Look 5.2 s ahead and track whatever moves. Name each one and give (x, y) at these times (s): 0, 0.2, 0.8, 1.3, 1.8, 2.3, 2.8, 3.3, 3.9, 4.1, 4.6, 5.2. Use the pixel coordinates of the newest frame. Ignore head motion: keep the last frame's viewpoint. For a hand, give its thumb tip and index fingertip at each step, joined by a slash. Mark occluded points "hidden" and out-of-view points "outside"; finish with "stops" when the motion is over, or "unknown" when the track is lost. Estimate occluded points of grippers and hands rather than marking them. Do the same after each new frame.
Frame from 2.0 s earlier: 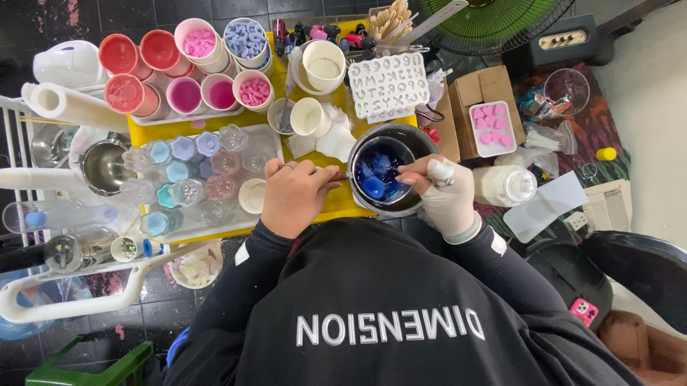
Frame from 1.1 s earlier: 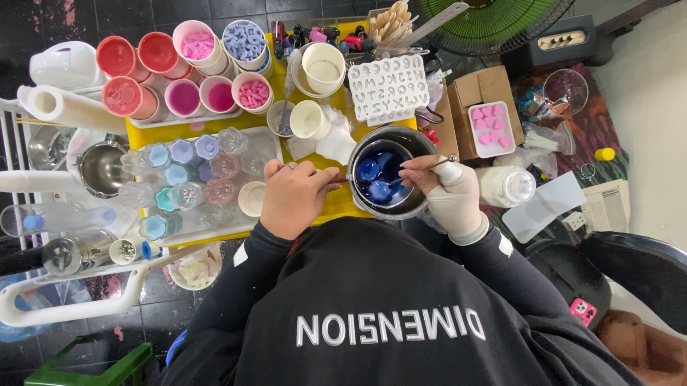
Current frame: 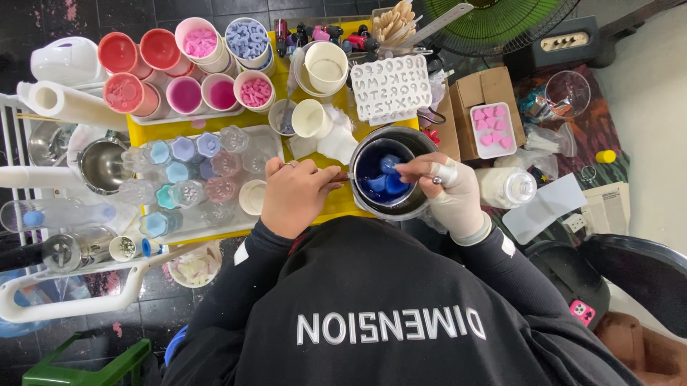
long thin metal stirring spoon: (412, 175) (415, 177) (416, 175) (402, 180) (413, 172) (409, 183) (408, 177) (401, 184) (398, 180) (405, 182) (419, 175) (429, 168)
right hand: (419, 180)/(403, 171) (416, 179)/(404, 179) (420, 172)/(413, 172) (402, 180)/(395, 172) (408, 172)/(401, 169) (403, 184)/(403, 182) (400, 178)/(399, 171) (397, 187)/(387, 179) (398, 179)/(391, 173) (405, 182)/(396, 173) (418, 175)/(411, 174) (434, 167)/(427, 165)

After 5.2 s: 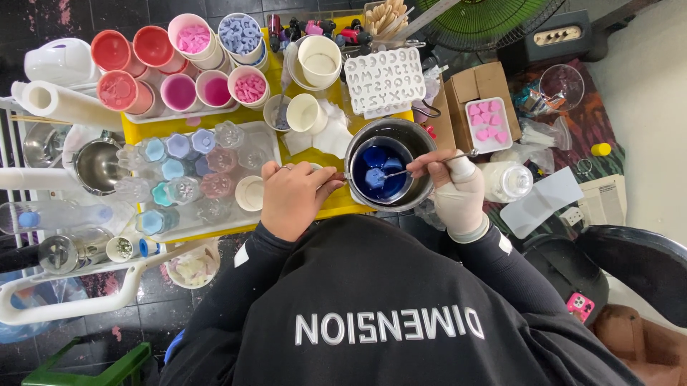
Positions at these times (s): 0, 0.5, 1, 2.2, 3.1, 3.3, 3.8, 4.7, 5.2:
long thin metal stirring spoon: (425, 165) (419, 169) (410, 176) (442, 162) (466, 176) (475, 175) (458, 163) (494, 164) (470, 153)
right hand: (430, 164)/(423, 162) (414, 169)/(410, 168) (400, 176)/(399, 175) (465, 152)/(466, 142) (488, 165)/(491, 161) (501, 165)/(506, 159) (501, 148)/(502, 142) (521, 144)/(520, 139) (478, 148)/(482, 143)

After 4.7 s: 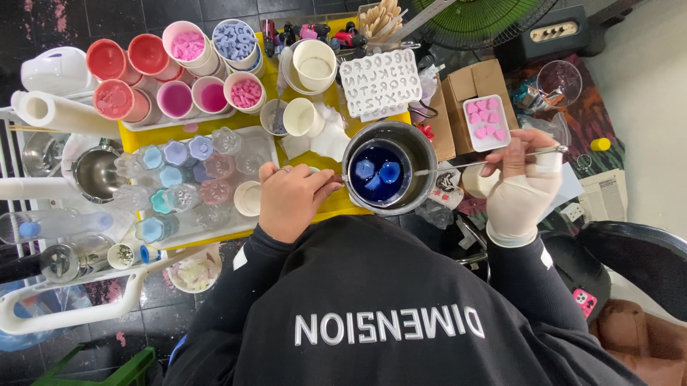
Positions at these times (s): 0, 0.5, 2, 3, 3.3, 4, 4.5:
long thin metal stirring spoon: (488, 162) (465, 151) (423, 169) (409, 186) (397, 193) (415, 193) (412, 190)
right hand: (515, 143)/(514, 137) (472, 147)/(477, 141) (429, 165)/(426, 163) (407, 191)/(402, 187) (407, 198)/(402, 197) (415, 195)/(413, 194) (426, 198)/(426, 200)

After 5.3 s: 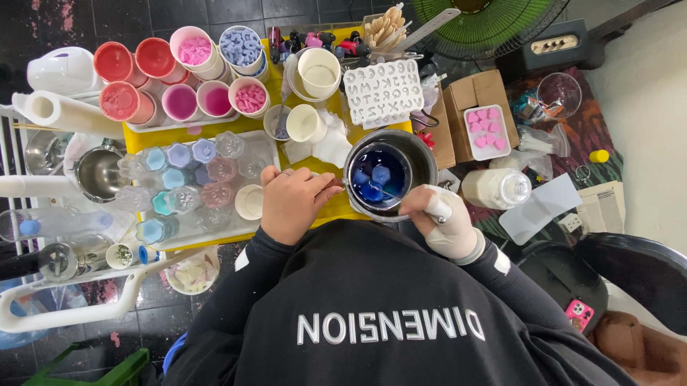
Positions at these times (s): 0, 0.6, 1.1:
long thin metal stirring spoon: (403, 200) (414, 208) (415, 196)
right hand: (412, 212)/(408, 212) (421, 207)/(417, 208) (424, 200)/(415, 191)

